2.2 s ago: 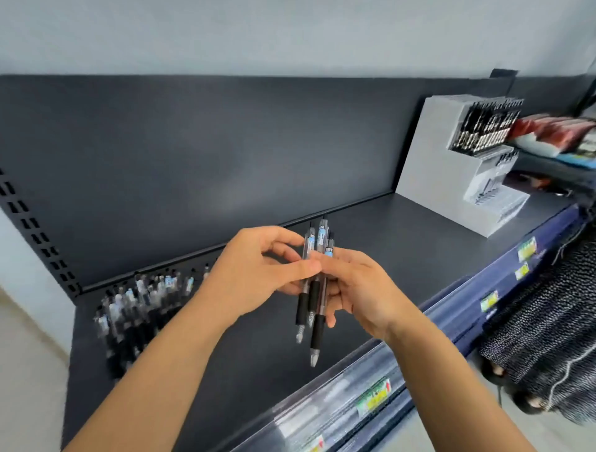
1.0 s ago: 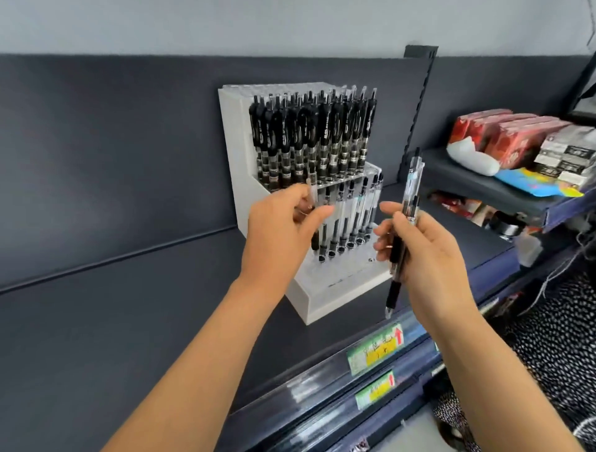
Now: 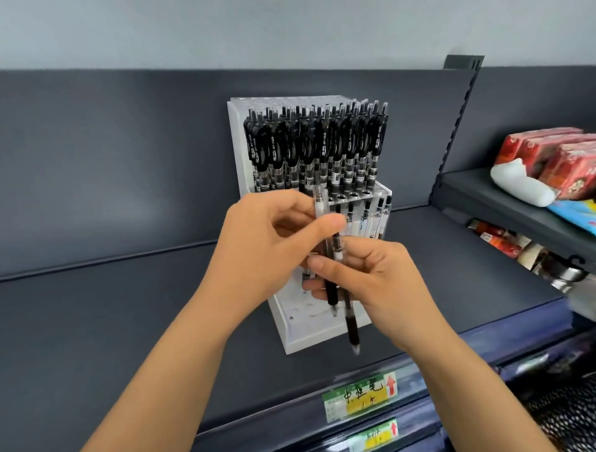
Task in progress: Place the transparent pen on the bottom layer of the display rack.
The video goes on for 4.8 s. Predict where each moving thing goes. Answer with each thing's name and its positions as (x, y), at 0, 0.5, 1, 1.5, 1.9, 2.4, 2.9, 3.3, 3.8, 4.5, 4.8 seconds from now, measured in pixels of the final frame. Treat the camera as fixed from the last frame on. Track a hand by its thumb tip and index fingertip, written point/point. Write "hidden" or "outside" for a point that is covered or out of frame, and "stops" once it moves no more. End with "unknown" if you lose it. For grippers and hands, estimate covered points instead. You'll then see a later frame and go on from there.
transparent pen with black grip: (327, 250) (285, 231) (295, 252) (290, 253) (287, 254) stops
transparent pen with black grip: (346, 289) (386, 259) (363, 241) (307, 240) (267, 237) (270, 259) hidden hidden hidden hidden hidden
left hand: (343, 217)/(335, 222) (287, 212)/(280, 227) (300, 240)/(291, 252) (305, 265)/(296, 249) (277, 247)/(270, 250) (285, 266)/(275, 277) (83, 387)/(45, 366) outside outside outside outside
right hand: (315, 262)/(306, 258) (395, 235)/(364, 230) (366, 224)/(364, 210) (308, 232)/(314, 218) (318, 236)/(316, 221) (314, 291)/(330, 253) (143, 370)/(159, 304) outside outside outside outside

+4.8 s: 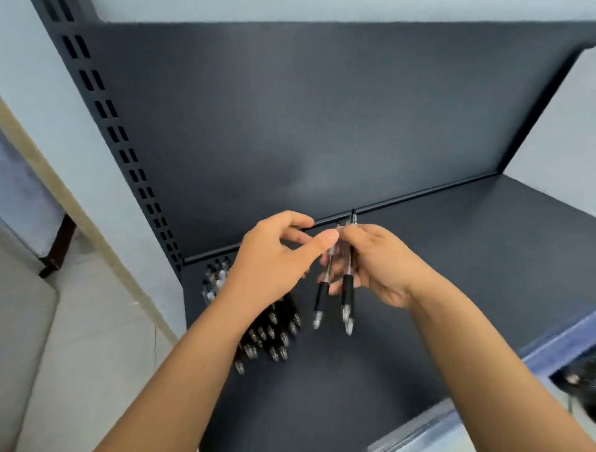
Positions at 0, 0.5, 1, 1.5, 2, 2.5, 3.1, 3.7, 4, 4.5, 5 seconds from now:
transparent pen with black grip: (326, 278) outside outside outside outside outside stops
transparent pen with black grip: (349, 266) outside outside outside outside outside outside outside outside stops
transparent pen with black grip: (351, 284) outside outside outside outside outside outside outside outside outside outside
left hand: (336, 231)/(319, 222) outside outside outside outside outside outside outside outside outside outside
right hand: (333, 230)/(323, 253) outside outside outside outside outside outside outside outside outside outside

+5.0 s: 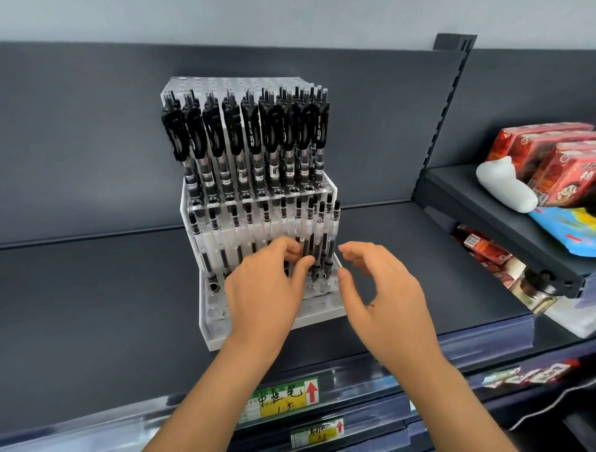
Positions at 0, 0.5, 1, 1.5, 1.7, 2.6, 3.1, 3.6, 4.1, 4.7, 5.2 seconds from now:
transparent pen with black grip: hidden hidden hidden hidden hidden outside outside outside (241, 247) (293, 242) (289, 244)
transparent pen with black grip: hidden hidden hidden hidden hidden hidden outside outside (282, 358) (336, 248) (268, 220)
transparent pen with black grip: hidden hidden hidden hidden hidden outside outside outside (285, 330) (371, 262) (337, 237)
left hand: (313, 251)/(303, 248) (263, 292)/(231, 280) outside outside outside outside outside outside (229, 225)/(241, 240) (297, 242)/(277, 263) (275, 236)/(278, 230)
right hand: (338, 270)/(335, 250) (291, 287)/(288, 254) outside outside outside outside outside outside (283, 310)/(274, 307) (341, 244)/(334, 242) (312, 216)/(296, 231)

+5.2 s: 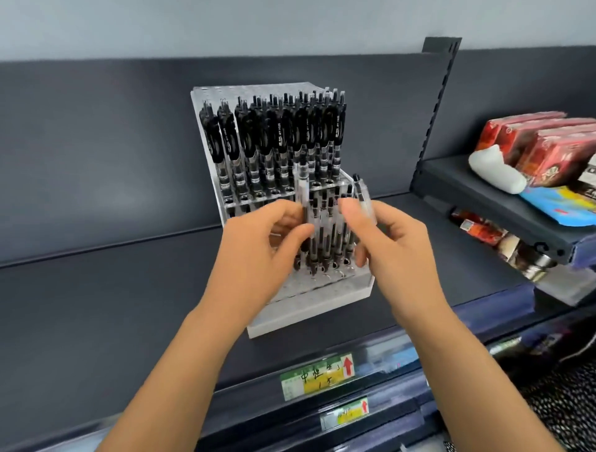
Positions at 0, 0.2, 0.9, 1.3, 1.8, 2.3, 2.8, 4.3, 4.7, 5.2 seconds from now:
transparent pen with black grip: (304, 210) (297, 229) (303, 238) (302, 234) (302, 234) (302, 234) (302, 234) hidden hidden hidden
transparent pen with black grip: (371, 219) (386, 234) (349, 245) (324, 242) (284, 222) (292, 234) (289, 239) hidden hidden hidden
left hand: (311, 224)/(313, 218) (305, 235)/(302, 229) (307, 248)/(298, 256) (312, 265)/(310, 252) (289, 238)/(286, 229) (294, 251)/(285, 248) (292, 256)/(286, 261) outside outside outside
right hand: (348, 202)/(334, 216) (388, 217)/(361, 221) (342, 243)/(345, 230) (318, 241)/(322, 228) (326, 231)/(315, 216) (324, 260)/(316, 247) (320, 271)/(317, 253) outside outside outside

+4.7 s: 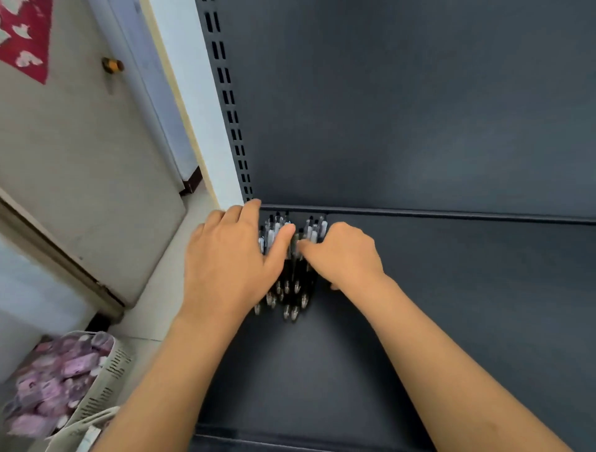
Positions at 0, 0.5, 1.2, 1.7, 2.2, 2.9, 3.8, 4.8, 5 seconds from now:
transparent pen with black grip: hidden hidden hidden (370, 293) outside outside outside outside outside
transparent pen with black grip: hidden hidden hidden (398, 275) hidden hidden outside outside outside
transparent pen with black grip: hidden hidden hidden (403, 309) hidden hidden outside outside outside
left hand: (289, 224)/(256, 207) (279, 226)/(263, 195) (278, 230)/(268, 203) (394, 269)/(391, 262) unknown
right hand: (300, 241)/(318, 255) (316, 252)/(322, 269) (315, 259)/(332, 267) (388, 257)/(373, 290) unknown

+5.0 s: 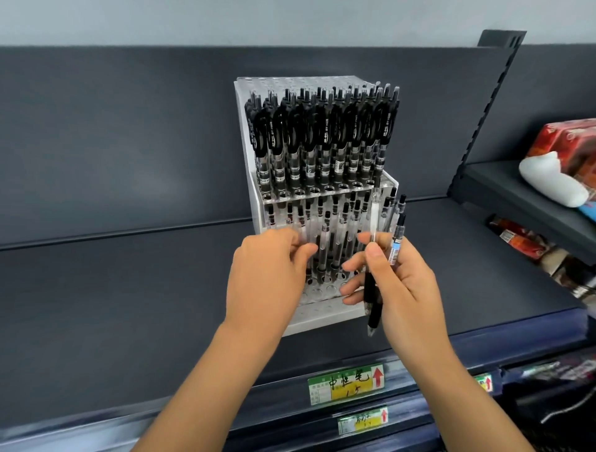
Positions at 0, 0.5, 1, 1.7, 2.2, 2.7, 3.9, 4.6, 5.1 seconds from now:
transparent pen with black grip: (372, 247) (349, 252) (305, 239) (294, 247) (292, 249) (292, 249) hidden hidden hidden
transparent pen with black grip: (387, 275) (365, 278) (344, 272) (357, 241) (326, 240) (272, 237) hidden hidden hidden
left hand: (316, 239)/(306, 257) (322, 241)/(304, 255) (306, 219)/(306, 214) (302, 246)/(293, 255) (297, 255)/(284, 252) (291, 260)/(285, 255) (112, 354)/(80, 347) outside outside
right hand: (371, 246)/(354, 239) (345, 249)/(332, 244) (321, 254)/(307, 242) (358, 236)/(344, 233) (319, 245)/(327, 236) (313, 268)/(302, 246) (137, 325)/(144, 288) outside outside

